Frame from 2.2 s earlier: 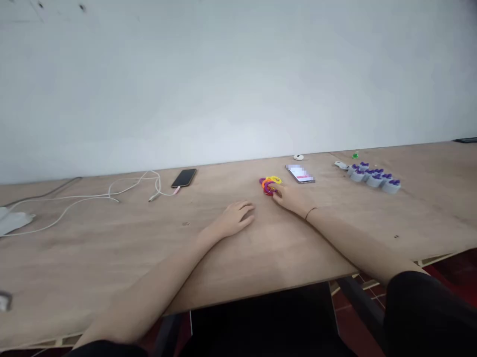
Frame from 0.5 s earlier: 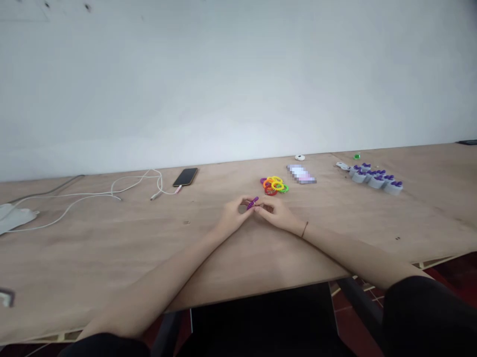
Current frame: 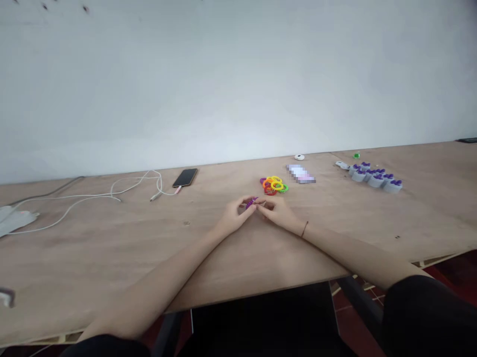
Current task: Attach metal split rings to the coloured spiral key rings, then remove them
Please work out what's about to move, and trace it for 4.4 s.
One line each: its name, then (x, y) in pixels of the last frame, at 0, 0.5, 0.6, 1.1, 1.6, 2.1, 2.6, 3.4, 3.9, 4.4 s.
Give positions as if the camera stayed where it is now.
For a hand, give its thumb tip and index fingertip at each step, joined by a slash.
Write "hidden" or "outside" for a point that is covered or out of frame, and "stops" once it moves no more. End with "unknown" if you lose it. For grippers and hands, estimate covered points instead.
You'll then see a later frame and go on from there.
purple spiral key ring: (251, 202) (255, 206) (255, 205) (255, 206) (255, 211) (259, 210) (271, 217) (268, 206) (266, 204) (261, 208)
left hand: (255, 206)/(257, 198) (257, 207)/(257, 202) (257, 207)/(258, 203) (254, 208)/(257, 205) (250, 208)/(251, 201) (254, 208)/(254, 215) (259, 216)/(259, 222) (254, 212)/(253, 218) (253, 207)/(253, 211) (254, 205)/(258, 200)
right hand: (257, 206)/(253, 206) (259, 209)/(255, 209) (259, 209)/(255, 210) (258, 210)/(257, 210) (258, 212)/(255, 211) (261, 199)/(261, 208) (260, 208)/(269, 218) (259, 208)/(257, 205) stops

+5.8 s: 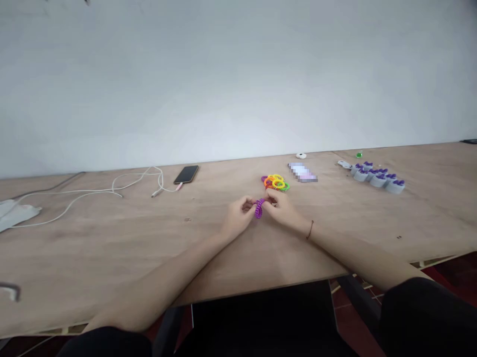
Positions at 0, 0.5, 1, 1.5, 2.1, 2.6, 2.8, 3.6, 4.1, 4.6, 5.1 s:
purple spiral key ring: (259, 208) (263, 213) (265, 213) (265, 217) (261, 217) (266, 214) (265, 209) (254, 212) (251, 206) (249, 203) (265, 210)
right hand: (264, 202)/(268, 206) (266, 206)/(267, 211) (266, 204)/(258, 201) (265, 210)/(263, 211) (262, 207)/(263, 210) (267, 207)/(265, 211) (266, 205)/(267, 211) (265, 205)/(266, 208) (264, 201)/(263, 201) (263, 201)/(256, 198) (264, 201)/(262, 206)

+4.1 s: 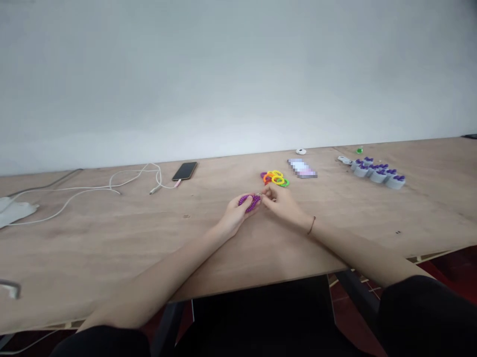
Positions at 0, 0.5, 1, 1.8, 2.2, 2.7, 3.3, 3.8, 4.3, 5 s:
purple spiral key ring: (250, 202) (248, 200) (263, 207) (255, 210) (252, 207) (225, 198) (212, 196) (202, 191) stops
metal split ring: (262, 196) (257, 195) (258, 196) (258, 199) (261, 197) (248, 203) (231, 201) (213, 192) (211, 191) (216, 189)
left hand: (253, 196)/(256, 196) (256, 201)/(255, 194) (257, 200)/(259, 197) (261, 205)/(261, 198) (258, 203)/(257, 200) (229, 193)/(232, 189) (214, 198)/(214, 197) (203, 193)/(207, 192) (204, 194)/(204, 191) (239, 204)/(244, 202)
right hand: (262, 198)/(262, 198) (261, 197)/(254, 195) (263, 198)/(261, 203) (261, 199)/(257, 201) (259, 196)/(261, 201) (251, 203)/(251, 205) (236, 205)/(231, 200) (215, 206)/(213, 193) (214, 203)/(213, 191) (283, 188)/(274, 183)

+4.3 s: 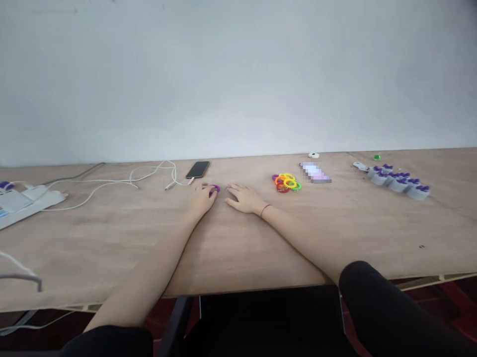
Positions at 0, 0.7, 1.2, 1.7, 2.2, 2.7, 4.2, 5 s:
yellow spiral key ring: (290, 183) (290, 183) (287, 181) (287, 177) (269, 206) (263, 205) (266, 212) (265, 203)
left hand: (216, 191)/(216, 188) (251, 203)/(255, 202) (250, 204)/(256, 202) (251, 204)/(257, 202) (264, 202)/(265, 203) (260, 199)/(259, 197) (267, 205)/(267, 203) (262, 207)/(262, 205)
right hand: (226, 200)/(225, 189) (296, 190)/(286, 184) (292, 187)/(283, 186) (292, 183)/(287, 182) (272, 199)/(267, 196) (269, 204)/(265, 200) (269, 208)/(266, 212) (268, 212)/(265, 211)

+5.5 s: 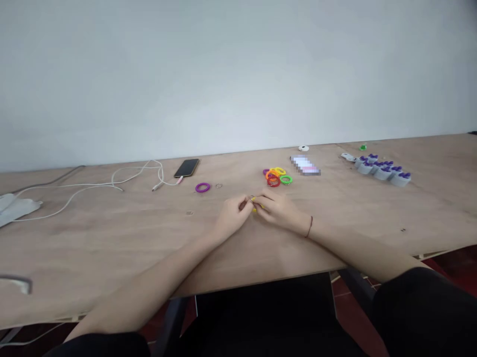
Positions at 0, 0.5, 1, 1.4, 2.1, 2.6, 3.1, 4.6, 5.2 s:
yellow spiral key ring: (254, 206) (264, 217) (265, 213) (261, 209) (263, 202) (254, 199) (263, 203) (265, 210) (262, 200)
left hand: (251, 203)/(248, 211) (255, 211)/(252, 219) (253, 212)/(249, 220) (250, 207)/(247, 215) (249, 204)/(247, 211) (249, 205)/(247, 211) (249, 204)/(247, 211) (258, 207)/(257, 203) (253, 205)/(253, 199)
right hand: (258, 207)/(253, 207) (255, 198)/(258, 211) (257, 203)/(262, 210) (256, 205)/(255, 207) (259, 204)/(253, 204) (254, 202)/(253, 201) (255, 205)/(253, 206) (259, 204)/(258, 207) (257, 200)/(256, 203)

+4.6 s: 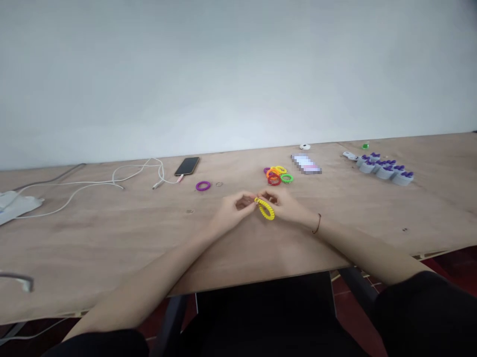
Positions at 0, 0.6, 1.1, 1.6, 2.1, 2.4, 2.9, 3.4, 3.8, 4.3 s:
yellow spiral key ring: (265, 208) (262, 199) (262, 204) (264, 199) (262, 201) (263, 200) (261, 199) (265, 200) stops

